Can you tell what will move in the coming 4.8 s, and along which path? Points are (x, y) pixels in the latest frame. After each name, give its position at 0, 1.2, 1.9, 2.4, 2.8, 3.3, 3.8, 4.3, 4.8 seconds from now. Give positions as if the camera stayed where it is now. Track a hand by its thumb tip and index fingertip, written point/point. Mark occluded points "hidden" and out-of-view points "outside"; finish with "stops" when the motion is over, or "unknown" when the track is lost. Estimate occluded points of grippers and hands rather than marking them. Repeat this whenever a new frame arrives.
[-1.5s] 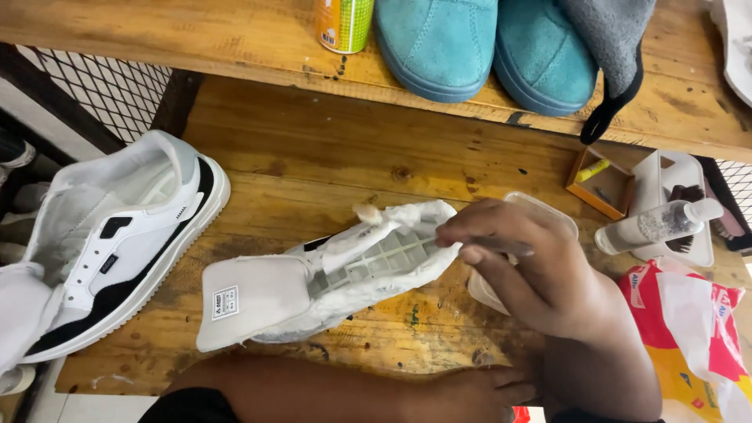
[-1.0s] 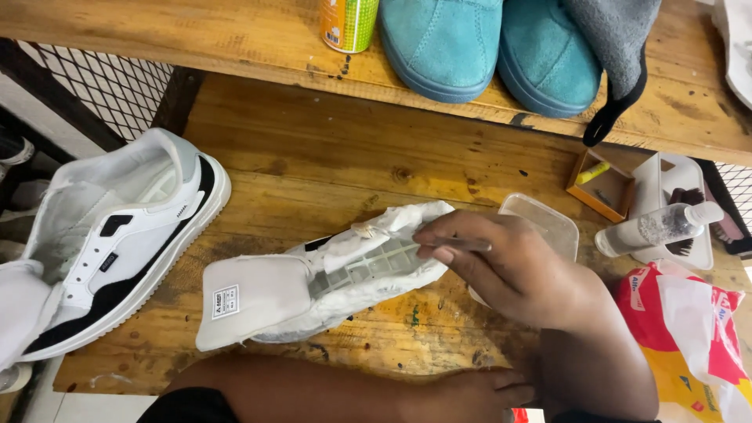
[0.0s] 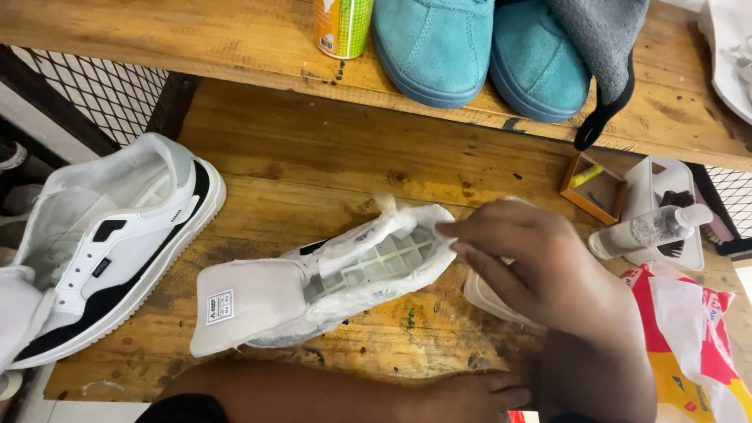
small brush with clear handle: (447, 230) (458, 230) (467, 226) (539, 238) (510, 233) (551, 244) (441, 230) (440, 229) (440, 238)
left hand: outside/(541, 411) outside/(527, 407) outside/(517, 409) outside/(486, 412) outside/(493, 412) outside/(491, 422) outside/(504, 416) stops
right hand: (465, 252)/(441, 230) (463, 250)/(448, 230) (480, 247)/(464, 230) (533, 231)/(542, 242) (501, 230)/(519, 239) (549, 253)/(556, 239) (440, 239)/(439, 227) (445, 242)/(440, 230) (445, 250)/(440, 238)

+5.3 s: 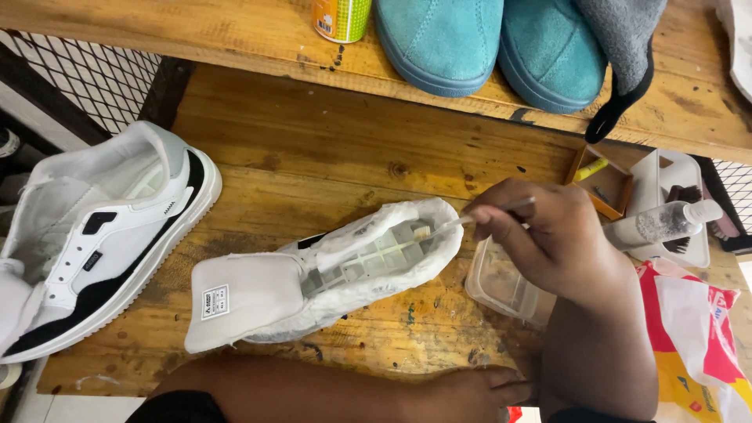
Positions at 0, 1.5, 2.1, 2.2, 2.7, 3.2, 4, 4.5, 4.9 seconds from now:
small brush with clear handle: (469, 219) (563, 220) (461, 215) (464, 222) (460, 203) (438, 233) (417, 243) (417, 231) (430, 222)
left hand: outside/(509, 409) (491, 420)/(484, 411) outside/(495, 411) outside/(499, 413) outside/(500, 413) outside/(498, 411) outside/(500, 412) outside/(503, 411) outside/(489, 414)
right hand: (481, 215)/(478, 217) (580, 199)/(564, 214) (475, 214)/(470, 213) (477, 217)/(475, 219) (471, 197)/(471, 203) (452, 234)/(446, 241) (436, 249)/(420, 236) (433, 238)/(417, 224) (442, 228)/(435, 217)

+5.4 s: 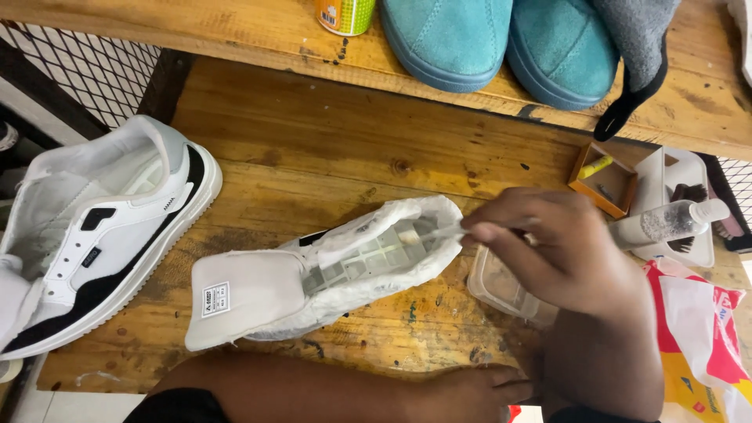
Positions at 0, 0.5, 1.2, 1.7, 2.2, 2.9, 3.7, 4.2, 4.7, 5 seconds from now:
small brush with clear handle: (468, 229) (539, 230) (558, 228) (439, 233) (450, 224) (418, 247) (412, 254) (403, 269) (389, 272) (383, 272)
left hand: outside/(500, 408) outside/(485, 409) outside/(483, 409) outside/(496, 410) outside/(487, 414) outside/(498, 413) (493, 419)/(488, 409) outside/(499, 409) (496, 421)/(499, 407) (490, 421)/(491, 411)
right hand: (478, 234)/(467, 239) (549, 223)/(566, 249) (564, 225)/(560, 235) (437, 243)/(435, 232) (453, 231)/(457, 222) (428, 263)/(412, 244) (420, 270)/(400, 247) (420, 285)/(396, 266) (404, 290)/(381, 266) (397, 290)/(375, 267)

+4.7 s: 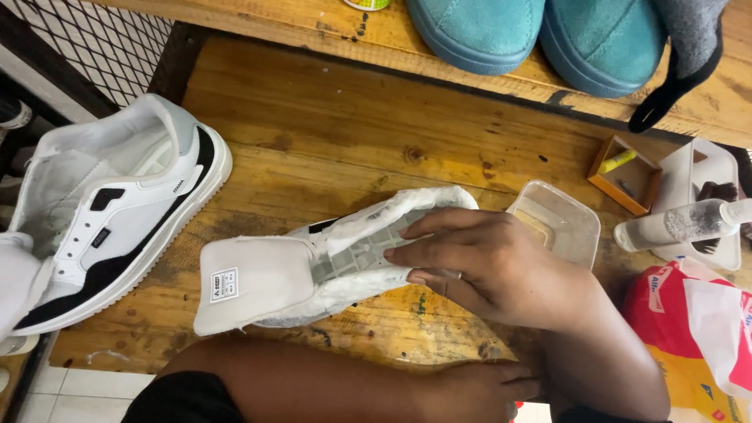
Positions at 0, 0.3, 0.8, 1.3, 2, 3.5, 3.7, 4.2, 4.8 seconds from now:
small brush with clear handle: (402, 263) (395, 264) (398, 257) (439, 249) (547, 228) (395, 263) (401, 266) (400, 265) (416, 259)
left hand: (502, 416)/(505, 402) (495, 415)/(497, 405) (497, 419)/(496, 408) outside/(496, 412) (492, 417)/(485, 408) (499, 418)/(492, 408) stops
right hand: (417, 283)/(394, 257) (410, 283)/(388, 258) (416, 271)/(394, 256) (454, 263)/(438, 250) (559, 226)/(576, 241) (413, 272)/(396, 251) (412, 277)/(400, 261) (412, 274)/(393, 254) (428, 268)/(413, 256)

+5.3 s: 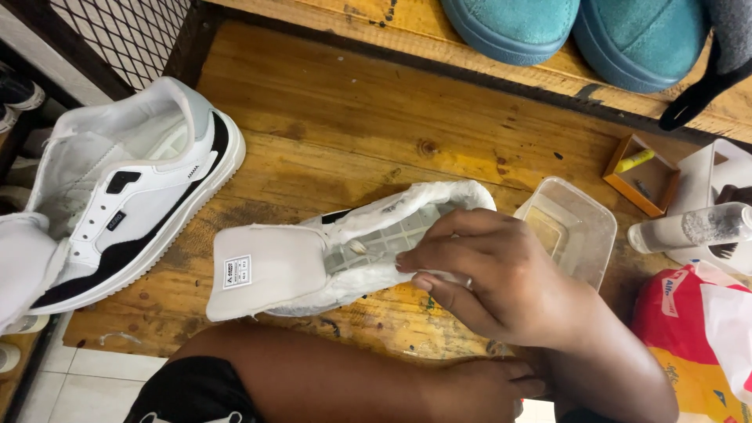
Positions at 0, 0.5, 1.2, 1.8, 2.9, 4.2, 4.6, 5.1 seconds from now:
small brush with clear handle: (409, 267) (401, 269) (406, 273) (411, 270) (428, 256) (495, 216) (506, 204) (512, 203)
right hand: (423, 280)/(404, 261) (416, 281)/(395, 257) (443, 302)/(415, 282) (454, 297)/(420, 277) (463, 278)/(430, 263) (508, 231)/(489, 219) (518, 218)/(503, 201) (523, 223)/(500, 210)

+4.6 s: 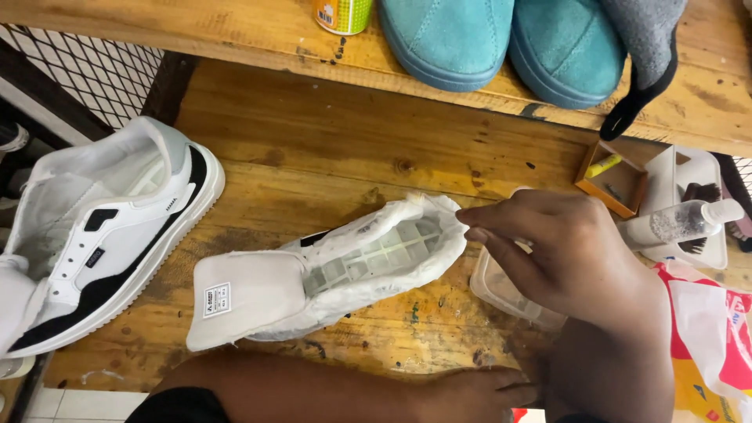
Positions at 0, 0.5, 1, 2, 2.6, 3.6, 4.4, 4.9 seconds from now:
small brush with clear handle: (465, 221) (467, 221) (372, 282) (677, 350) (553, 328) (537, 295) (537, 295) hidden
left hand: (494, 420)/(497, 405) (503, 422)/(498, 408) (514, 384)/(522, 382) outside outside (186, 294)/(173, 285) (199, 352)/(237, 295) (203, 338)/(215, 315)
right hand: (483, 232)/(468, 216) (486, 237)/(464, 226) (400, 297)/(376, 280) (661, 376)/(664, 353) (559, 346)/(564, 324) (490, 415)/(489, 417) (409, 324)/(402, 299) (402, 284)/(393, 270)

